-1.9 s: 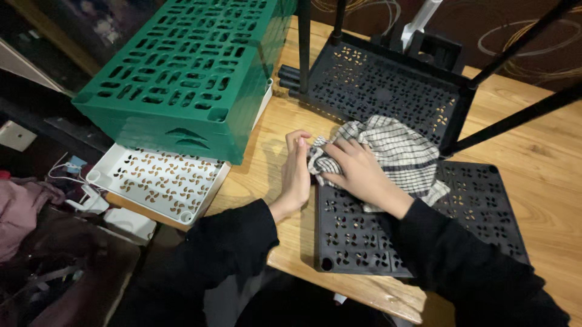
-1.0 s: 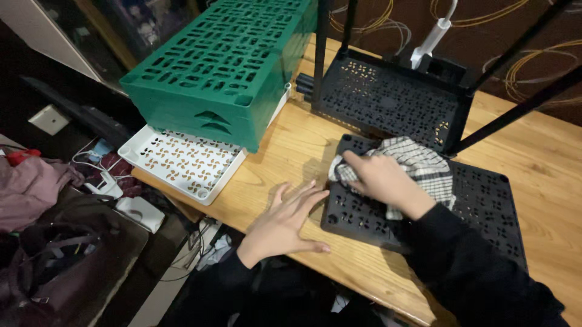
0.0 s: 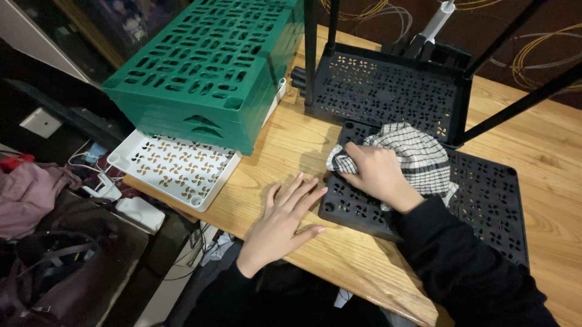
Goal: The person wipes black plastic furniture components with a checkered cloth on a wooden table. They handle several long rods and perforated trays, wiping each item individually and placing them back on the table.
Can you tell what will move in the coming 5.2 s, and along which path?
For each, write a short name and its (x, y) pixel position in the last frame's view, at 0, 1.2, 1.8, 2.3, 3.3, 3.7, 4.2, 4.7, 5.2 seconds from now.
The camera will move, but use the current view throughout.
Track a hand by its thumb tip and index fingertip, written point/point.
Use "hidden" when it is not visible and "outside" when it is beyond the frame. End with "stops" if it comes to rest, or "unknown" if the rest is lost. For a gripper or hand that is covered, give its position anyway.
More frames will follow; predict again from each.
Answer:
checkered cloth: (402, 163) (394, 160) (388, 176) (435, 152) (449, 172) (468, 178) (511, 195) (513, 195) (514, 192)
left hand: (324, 231)/(323, 187) (325, 228)/(323, 186) (325, 225)/(317, 187) (365, 137)/(368, 124) (354, 130)/(361, 123) (358, 132)/(364, 125) (367, 146)/(369, 134) (390, 167)/(392, 164) (393, 166)/(394, 163)
right hand: (343, 175)/(350, 152) (344, 185)/(344, 165) (339, 213)/(336, 188) (387, 176)/(405, 156) (395, 172)/(390, 143) (412, 169)/(410, 148) (448, 176)/(452, 159) (448, 173)/(457, 159) (445, 175)/(453, 160)

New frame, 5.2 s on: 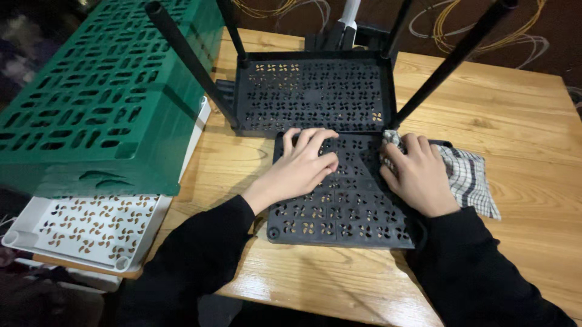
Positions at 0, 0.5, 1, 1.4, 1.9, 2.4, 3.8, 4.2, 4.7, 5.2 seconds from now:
checkered cloth: (447, 173) (447, 174) (449, 175) (448, 176) (448, 176) (381, 190) (522, 173) (517, 176) stops
left hand: (329, 171)/(328, 168) (327, 169)/(326, 167) (333, 176)/(327, 171) (331, 171)/(327, 168) (331, 167)/(325, 164) (330, 169)/(325, 163) (407, 189)/(408, 186) (410, 182)/(409, 180) stops
right hand: (383, 167)/(386, 150) (383, 167)/(387, 150) (383, 169)/(387, 151) (383, 168)/(387, 151) (381, 168)/(388, 152) (343, 245)/(335, 226) (454, 171)/(456, 156) (416, 205)/(413, 194) (409, 204)/(408, 199) (414, 199)/(408, 198)

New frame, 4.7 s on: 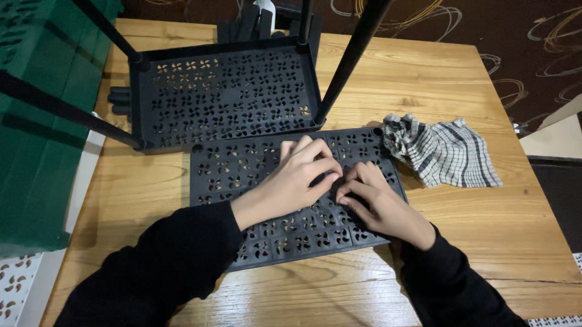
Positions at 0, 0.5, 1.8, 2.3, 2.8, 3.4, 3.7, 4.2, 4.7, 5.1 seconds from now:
left hand: (336, 180)/(336, 176) (335, 179)/(334, 176) (331, 173)/(331, 171) (310, 174)/(309, 168) (270, 221)/(271, 213) (269, 224)/(272, 212) (269, 223)/(273, 209) (257, 220)/(255, 205) (122, 290)/(119, 282) (190, 305)/(172, 246)
right hand: (341, 203)/(339, 198) (346, 197)/(340, 196) (332, 205)/(333, 198) (322, 213)/(320, 206) (311, 226)/(304, 220) (315, 212)/(312, 205) (310, 215)/(310, 208) (293, 191)/(296, 186) (147, 268)/(145, 261) (209, 302)/(182, 247)

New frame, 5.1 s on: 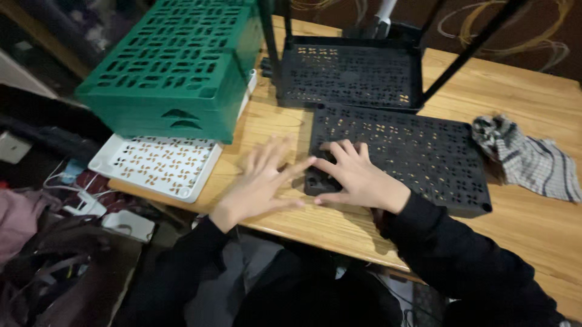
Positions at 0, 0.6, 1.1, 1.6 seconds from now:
black perforated plastic tray: (397, 157) (404, 160) (408, 170) (423, 163)
left hand: (302, 204)/(308, 155) (330, 205)/(335, 172) (340, 224)/(348, 187) (356, 203)/(364, 159)
right hand: (319, 203)/(312, 159) (360, 205)/(361, 170) (381, 224)/(378, 172) (389, 214)/(384, 167)

